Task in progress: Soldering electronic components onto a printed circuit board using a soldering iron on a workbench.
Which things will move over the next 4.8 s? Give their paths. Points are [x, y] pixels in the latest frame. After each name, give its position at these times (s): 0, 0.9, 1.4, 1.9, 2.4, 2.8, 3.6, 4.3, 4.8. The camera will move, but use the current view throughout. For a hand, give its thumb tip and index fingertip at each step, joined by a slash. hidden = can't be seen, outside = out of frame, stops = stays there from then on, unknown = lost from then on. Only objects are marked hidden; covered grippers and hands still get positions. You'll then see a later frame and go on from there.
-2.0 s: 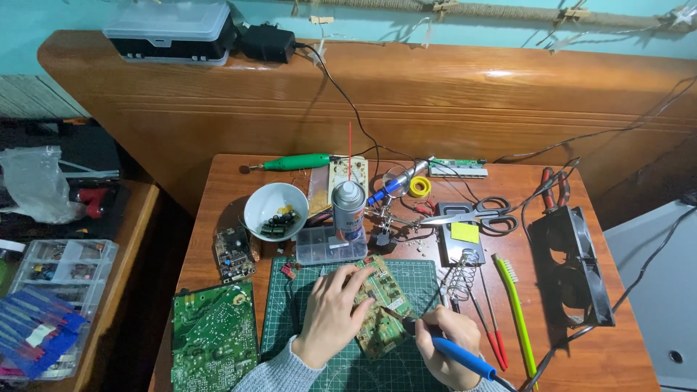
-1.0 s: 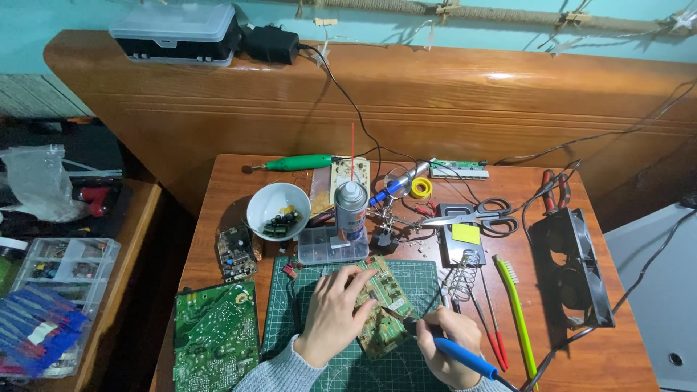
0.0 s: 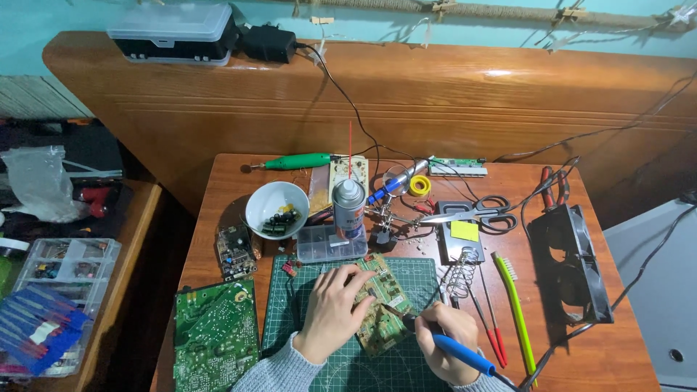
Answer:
blue-handled soldering iron: [440, 342] [446, 339] [442, 341] [448, 343] [459, 359] [454, 358] [448, 359] [448, 359] [436, 371]
right hand: [419, 318]/[424, 330] [425, 317]/[428, 327] [420, 318]/[424, 329] [426, 318]/[428, 329] [444, 334]/[444, 346] [438, 333]/[438, 344] [430, 336]/[431, 348] [432, 334]/[432, 345] [420, 345]/[420, 356]

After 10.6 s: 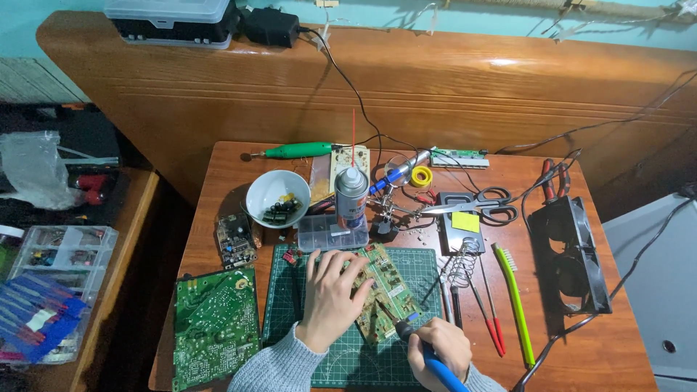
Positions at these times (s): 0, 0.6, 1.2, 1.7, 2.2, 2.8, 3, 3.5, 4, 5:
blue-handled soldering iron: [429, 357] [426, 355] [428, 356] [434, 348] [432, 346] [432, 346] [431, 346] [430, 345] [437, 348] [448, 360]
left hand: [371, 279]/[366, 262] [372, 280]/[365, 262] [369, 277]/[361, 259] [368, 279]/[360, 256] [368, 279]/[362, 252] [357, 271]/[360, 248] [358, 273]/[359, 248] [355, 273]/[363, 248] [363, 275]/[357, 244] [371, 282]/[362, 259]
right hand: [415, 332]/[414, 343] [412, 332]/[412, 341] [416, 333]/[414, 345] [416, 323]/[416, 332] [415, 323]/[415, 332] [414, 323]/[415, 333] [412, 323]/[413, 332] [411, 322]/[412, 331] [421, 326]/[421, 335] [435, 336]/[435, 346]

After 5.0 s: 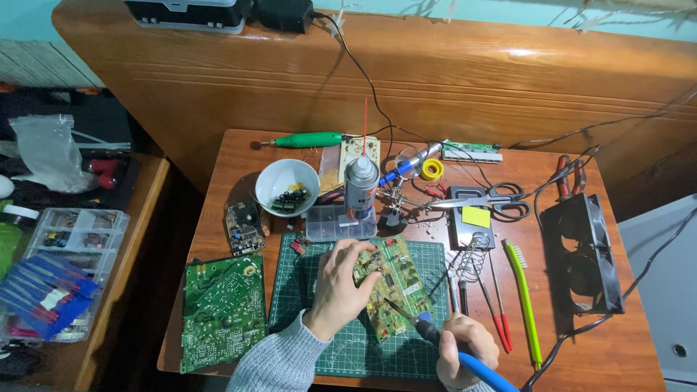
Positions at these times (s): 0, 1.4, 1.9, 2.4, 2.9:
blue-handled soldering iron: [456, 353] [444, 352] stops
right hand: [444, 328]/[443, 339] [430, 328]/[430, 340] stops

